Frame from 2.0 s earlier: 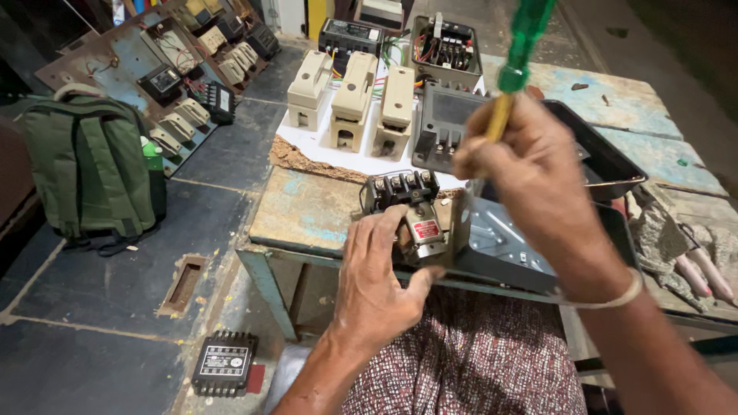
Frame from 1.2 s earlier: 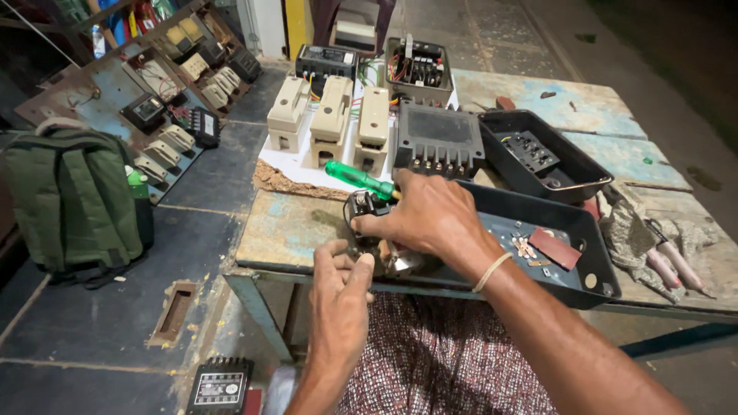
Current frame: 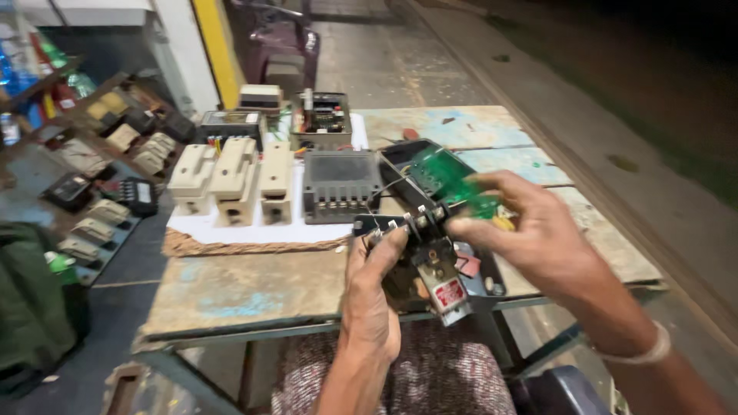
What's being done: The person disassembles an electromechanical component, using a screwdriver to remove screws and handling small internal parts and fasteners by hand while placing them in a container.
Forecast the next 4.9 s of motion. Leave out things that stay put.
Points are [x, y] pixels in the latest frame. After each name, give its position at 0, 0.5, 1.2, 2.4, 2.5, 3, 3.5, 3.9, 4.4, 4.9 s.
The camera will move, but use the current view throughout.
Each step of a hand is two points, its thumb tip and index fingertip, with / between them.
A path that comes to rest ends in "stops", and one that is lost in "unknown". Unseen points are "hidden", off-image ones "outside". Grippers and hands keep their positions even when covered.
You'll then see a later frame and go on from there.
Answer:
black and metal contactor with red label: [424, 263] [446, 230] [444, 232] [430, 233] [430, 233] [432, 234] [428, 222] [420, 221] [371, 216] [351, 224]
screwdriver with green handle and yellow shaft: [490, 210] [639, 261] [579, 328] [545, 313] [543, 313] [544, 316] [548, 300] [544, 305] [509, 292] [496, 311]
left hand: [398, 233]/[395, 227] [427, 203]/[421, 195] [437, 205]/[422, 200] [431, 209]/[408, 202] [432, 209]/[408, 201] [437, 209]/[410, 202] [450, 223]/[404, 196] [443, 218]/[398, 196] [393, 204]/[350, 184] [379, 222]/[328, 203]
right hand: [458, 229]/[464, 192] [617, 271]/[612, 272] [607, 348]/[555, 297] [547, 331]/[546, 308] [548, 333]/[546, 312] [550, 336]/[549, 319] [572, 322]/[545, 291] [547, 302]/[536, 308] [527, 332]/[503, 277] [505, 324]/[496, 311]

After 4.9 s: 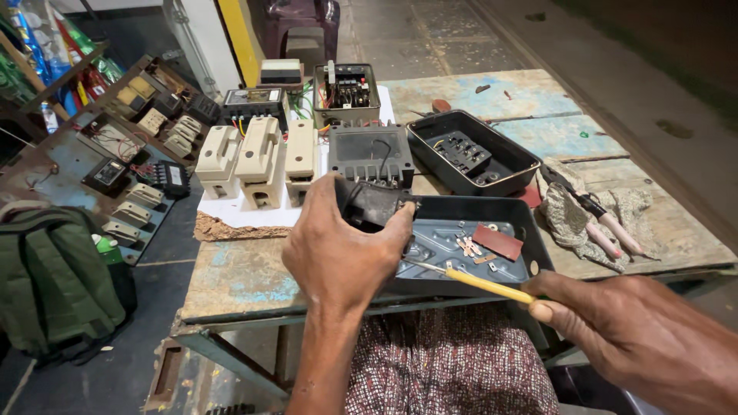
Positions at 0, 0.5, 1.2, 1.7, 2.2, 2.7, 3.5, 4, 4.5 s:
black and metal contactor with red label: [375, 210] [373, 217] [408, 233] [534, 264] [585, 311] [616, 325] [625, 385] [636, 387] [642, 390]
screwdriver with green handle and yellow shaft: [535, 301] [529, 296] [621, 255] [556, 226] stops
left hand: [405, 207]/[350, 188] [403, 215]/[350, 201] [404, 197]/[388, 201] [506, 219]/[508, 219] [559, 264]/[547, 254] [550, 266]/[565, 268] [564, 319]/[587, 320] [572, 329]/[590, 331] [579, 331]/[595, 336]
right hand: [546, 316]/[534, 300] [543, 325]/[540, 296] [617, 261]/[614, 269] [571, 234]/[576, 211] [576, 382]/[640, 263] [669, 404]/[670, 283] outside/[670, 343] outside/[682, 353] outside/[687, 350]

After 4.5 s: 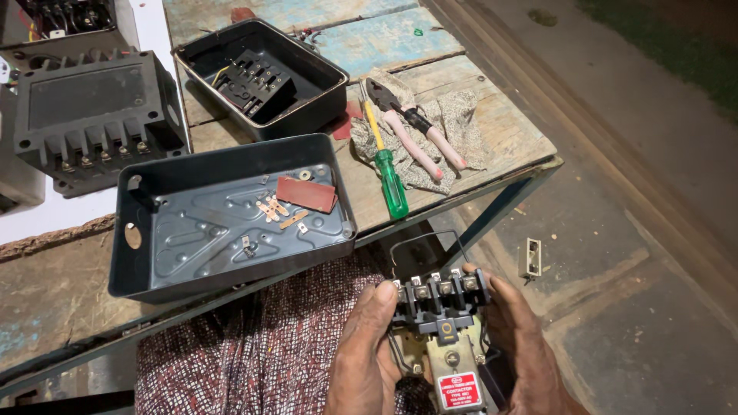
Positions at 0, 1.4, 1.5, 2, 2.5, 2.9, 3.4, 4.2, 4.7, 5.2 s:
black and metal contactor with red label: [445, 334] [457, 337] [456, 337] [455, 330] [449, 323] [439, 321] [428, 324] [427, 334] [429, 339] [437, 344]
left hand: [382, 288]/[406, 282] [394, 290]/[415, 282] [395, 288]/[417, 284] [379, 286]/[403, 269] [368, 286]/[393, 276] [364, 283]/[387, 278] [368, 279]/[396, 276] [369, 283]/[401, 282] [369, 283]/[399, 288] [375, 296]/[407, 293]
right hand: [469, 414]/[490, 270] [470, 408]/[494, 272] [473, 412]/[497, 272] [499, 295]/[483, 263] [488, 304]/[490, 258] [454, 383]/[492, 265] [439, 405]/[474, 268] [444, 404]/[480, 272] [434, 413]/[481, 269] outside/[485, 283]

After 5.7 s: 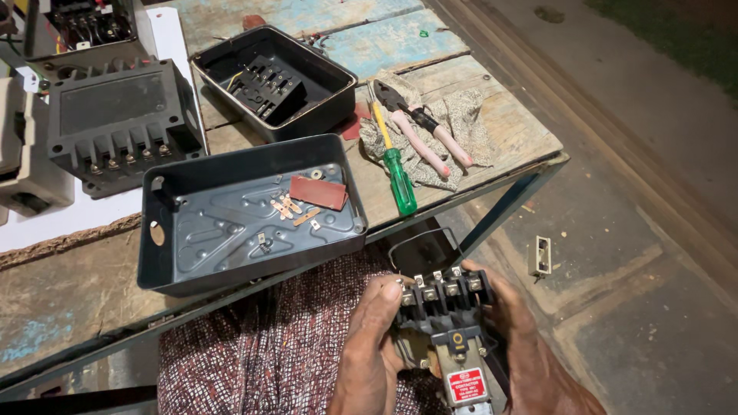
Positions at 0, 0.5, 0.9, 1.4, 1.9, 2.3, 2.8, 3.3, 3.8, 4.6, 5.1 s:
black and metal contactor with red label: [452, 334] [451, 327] [342, 285] [188, 285] [274, 292] [272, 294] [277, 299] [278, 291] [283, 290] [271, 295] [265, 282]
screwdriver with green handle and yellow shaft: [391, 152] [391, 152] [391, 152] [416, 126] [595, 158] [508, 186] [512, 200] [514, 220] [503, 235] [435, 274] [361, 279]
left hand: [391, 286]/[420, 288] [414, 303]/[418, 284] [284, 269]/[299, 238] [104, 295]/[130, 264] [213, 285]/[227, 253] [209, 285]/[229, 255] [214, 288]/[232, 259] [215, 278]/[238, 250] [220, 276]/[236, 250] [218, 279]/[224, 259] [208, 268]/[217, 255]
right hand: [456, 412]/[500, 269] [482, 326]/[494, 259] [444, 211]/[453, 166] [449, 123]/[459, 107] [677, 64]/[644, 116] [605, 75]/[587, 189] [650, 92]/[611, 231] [526, 212]/[585, 272] [629, 225]/[604, 297] [628, 170]/[602, 299] unknown

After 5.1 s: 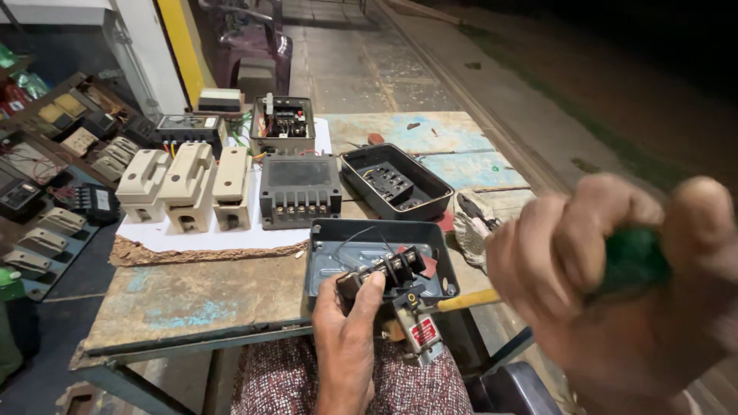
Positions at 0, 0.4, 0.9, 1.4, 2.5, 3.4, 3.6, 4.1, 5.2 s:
black and metal contactor with red label: [401, 302] [381, 291] [369, 290] [370, 290] [372, 283] [373, 275] [381, 273] [417, 269] [400, 269]
screwdriver with green handle and yellow shaft: [513, 293] [488, 268] [460, 273] [459, 271] [471, 264] [527, 245] [594, 217] [468, 251] [455, 249]
left hand: [373, 281]/[368, 277] [352, 270]/[349, 265] [339, 268]/[337, 264] [341, 268]/[337, 264] [339, 265]/[336, 259] [335, 254]/[343, 257] [343, 250]/[353, 247] [381, 251]/[384, 251] [381, 264]/[367, 260]
right hand: [705, 193]/[579, 291] [543, 231]/[556, 224] [506, 293]/[506, 213] [502, 300]/[494, 207] [517, 297]/[517, 226] [601, 245]/[614, 215] [654, 206]/[677, 192] [484, 260]/[491, 255] [433, 283]/[440, 270]

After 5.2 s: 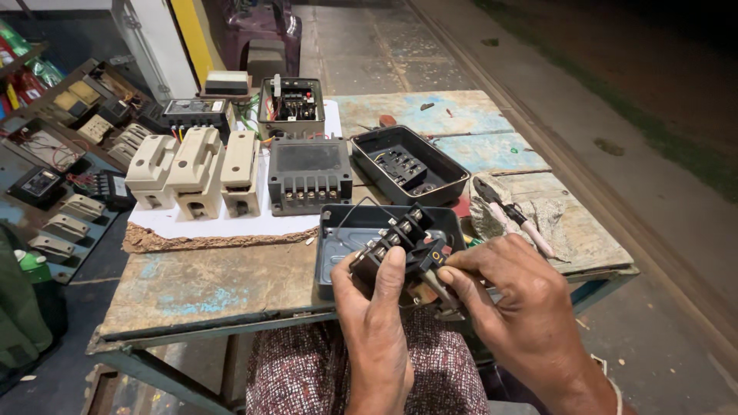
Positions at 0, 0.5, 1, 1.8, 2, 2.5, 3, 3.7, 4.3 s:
black and metal contactor with red label: [411, 261] [406, 256] [407, 259] [402, 259] [407, 261] [404, 258] [401, 259] [397, 259] [394, 259]
left hand: [390, 255]/[376, 250] [385, 255]/[372, 251] [386, 257]/[373, 252] [385, 260]/[363, 250] [388, 262]/[369, 252] [387, 262]/[365, 251] [385, 265]/[361, 253] [383, 267]/[360, 254] [379, 265]/[357, 255]
right hand: [445, 275]/[453, 262] [446, 275]/[450, 258] [439, 278]/[448, 260] [438, 280]/[445, 266] [439, 282]/[448, 267] [439, 282]/[445, 264] [437, 280]/[443, 262] [432, 284]/[438, 267] [431, 281]/[435, 266]

